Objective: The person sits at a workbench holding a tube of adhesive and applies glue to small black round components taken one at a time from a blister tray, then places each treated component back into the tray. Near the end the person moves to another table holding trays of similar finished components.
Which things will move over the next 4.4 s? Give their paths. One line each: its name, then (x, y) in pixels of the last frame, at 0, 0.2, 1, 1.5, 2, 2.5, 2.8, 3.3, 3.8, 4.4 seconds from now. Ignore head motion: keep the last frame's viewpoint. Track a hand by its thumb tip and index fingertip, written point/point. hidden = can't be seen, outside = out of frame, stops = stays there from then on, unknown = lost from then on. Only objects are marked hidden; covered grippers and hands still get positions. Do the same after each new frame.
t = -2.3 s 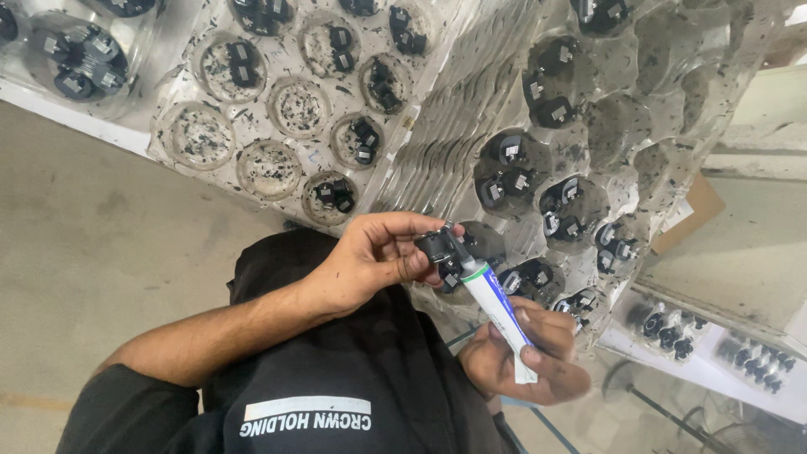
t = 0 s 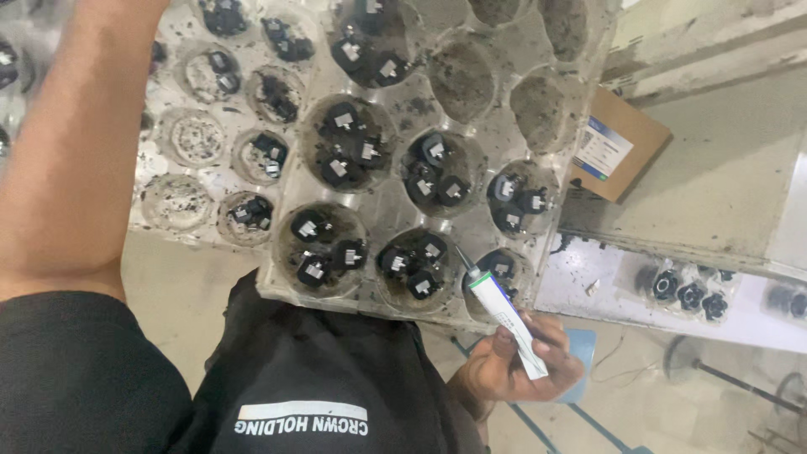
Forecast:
white and blue adhesive tube: (504, 315) (501, 314) (490, 324) (460, 317) (452, 315) (449, 316) (449, 317) (465, 315) (460, 317) (454, 317)
black round component: (219, 61) (219, 61) (254, 91) (288, 226) (289, 220) (305, 226) (309, 226) (315, 230) (336, 246) (322, 242)
right hand: (510, 327)/(544, 347) (505, 325)/(543, 342) (494, 334)/(532, 343) (474, 321)/(513, 344) (479, 313)/(498, 340) (468, 314)/(494, 339) (469, 315)/(496, 342) (476, 321)/(513, 347) (482, 316)/(506, 347) (473, 317)/(501, 347)

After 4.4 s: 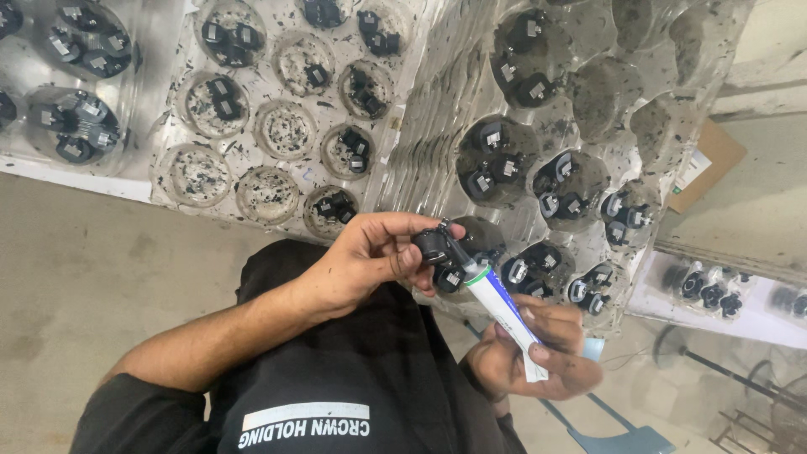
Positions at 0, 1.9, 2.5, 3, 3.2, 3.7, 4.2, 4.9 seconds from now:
white and blue adhesive tube: (502, 311) (562, 316) (543, 311) (534, 321) (546, 321) (538, 312) (506, 312) (508, 321)
black round component: (432, 246) hidden outside outside outside outside outside hidden
black round component: (317, 74) (317, 74) (317, 74) (325, 68) (329, 65) (432, 208) (433, 225) (434, 236)
left hand: (418, 254)/(453, 234) outside (329, 142)/(338, 118) (330, 78)/(334, 69) (340, 61)/(335, 57) (426, 224)/(433, 182) (411, 237)/(444, 199) (429, 254)/(455, 210)
right hand: (522, 312)/(549, 343) (568, 323)/(599, 346) (552, 316)/(599, 332) (542, 327)/(577, 348) (555, 332)/(591, 349) (545, 317)/(583, 336) (535, 314)/(556, 343) (531, 319)/(557, 351)

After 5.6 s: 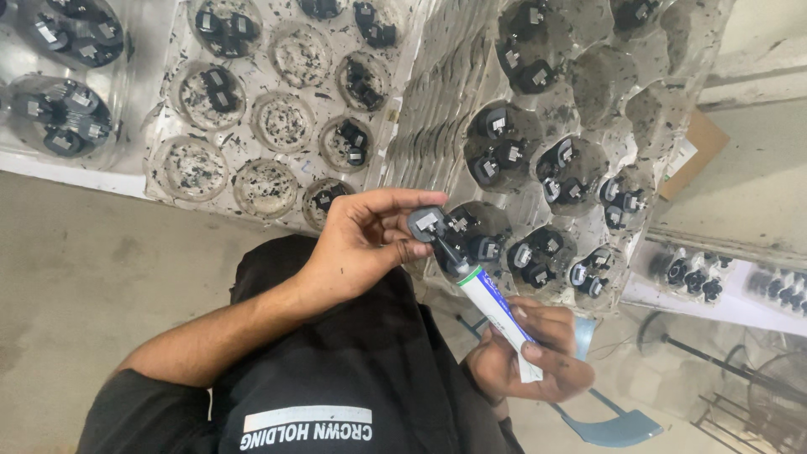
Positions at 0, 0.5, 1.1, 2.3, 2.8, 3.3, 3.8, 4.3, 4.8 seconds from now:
white and blue adhesive tube: (497, 314) (503, 315) (501, 311) (553, 337) (557, 321) (550, 304) (543, 324) (532, 312) (533, 276)
black round component: (426, 223) (443, 248) (436, 245) hidden hidden hidden hidden hidden hidden
left hand: (422, 248)/(441, 199) (433, 263)/(456, 228) (425, 257)/(452, 231) unknown
right hand: (515, 310)/(544, 339) (518, 314)/(545, 346) (521, 312)/(544, 343) (557, 339)/(589, 368) (558, 325)/(587, 348) (557, 310)/(587, 330) (549, 327)/(590, 350) (544, 320)/(582, 336) (551, 294)/(573, 280)

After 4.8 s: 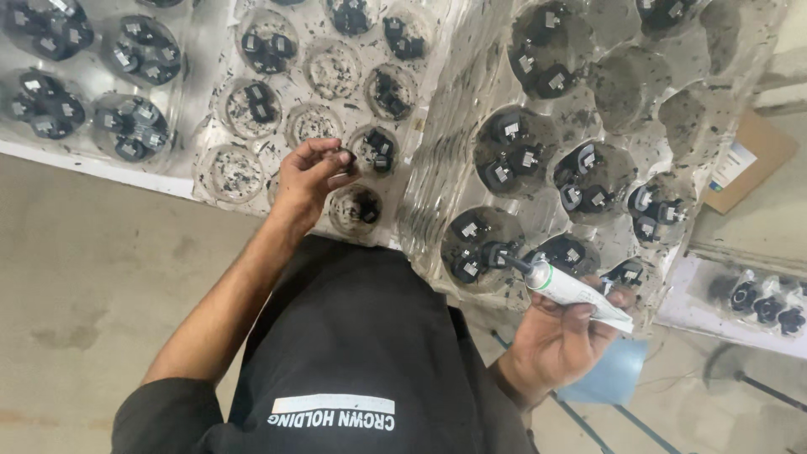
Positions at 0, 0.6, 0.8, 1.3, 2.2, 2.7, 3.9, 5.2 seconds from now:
white and blue adhesive tube: (570, 291) (556, 284) (553, 277) (536, 299) (509, 314) (510, 315) (519, 314) (588, 358)
black round component: (345, 160) (383, 167) (379, 204) (437, 226) (440, 234) (440, 231) (451, 247) (538, 67)
left hand: (342, 160)/(336, 148) (386, 176)/(388, 147) (411, 200)/(406, 174) (441, 236)/(452, 181) (437, 246)/(457, 205) (440, 247)/(456, 204) (444, 267)/(460, 232) (492, 100)/(497, 47)
right hand: (589, 310)/(614, 297) (563, 299)/(595, 292) (560, 293)/(591, 286) (546, 305)/(580, 325) (514, 327)/(555, 340) (494, 370)/(551, 344) (526, 328)/(570, 343) (605, 364)/(632, 399)

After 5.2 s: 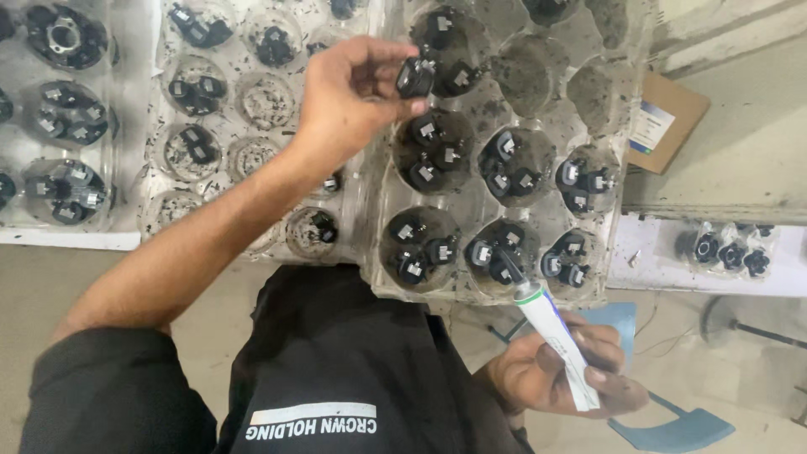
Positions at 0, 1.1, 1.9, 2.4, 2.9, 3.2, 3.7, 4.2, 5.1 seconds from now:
white and blue adhesive tube: (555, 338) (581, 307) (551, 301) (523, 290) (494, 306) (483, 305) (483, 308) (476, 309) (499, 319)
black round component: (416, 77) (487, 65) stops
black round component: (323, 227) (323, 227) (324, 235) (318, 202) (389, 231) (393, 236) (398, 238) (394, 236) (410, 263)
left hand: (420, 107)/(414, 58) (191, 89)/(188, 82) (331, 233)/(327, 221) (337, 215)/(336, 177) (371, 248)/(391, 204) (373, 254)/(396, 209) (391, 258)/(404, 212) (390, 257)/(400, 210) (396, 283)/(414, 237)
right hand: (569, 340)/(601, 370) (586, 315)/(623, 332) (562, 307)/(601, 320) (529, 304)/(572, 310) (519, 300)/(548, 318) (483, 309)/(526, 317) (487, 309)/(530, 320) (469, 364)/(526, 326) (507, 327)/(548, 343)

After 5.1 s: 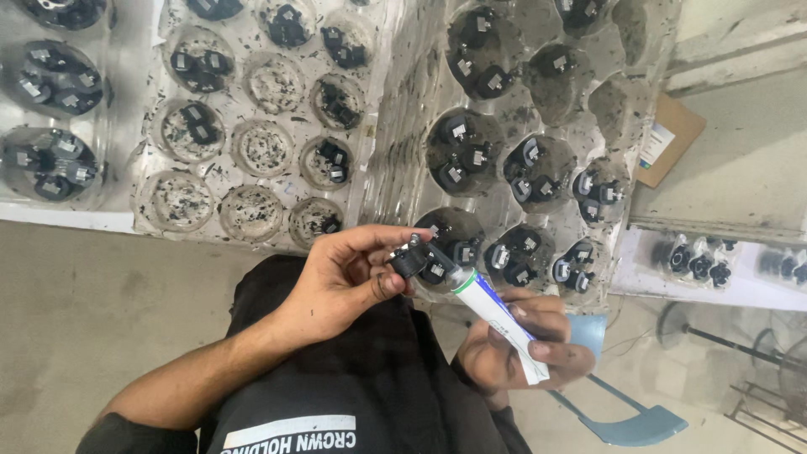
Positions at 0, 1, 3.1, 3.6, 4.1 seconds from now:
white and blue adhesive tube: (497, 318) (482, 309) (528, 338) (551, 346) (544, 337)
left hand: (399, 279)/(417, 233) (394, 262)/(422, 237) unknown
right hand: (505, 326)/(544, 343) (485, 308)/(530, 332) (523, 343)/(558, 362) (559, 351)/(592, 364) (555, 342)/(581, 348)

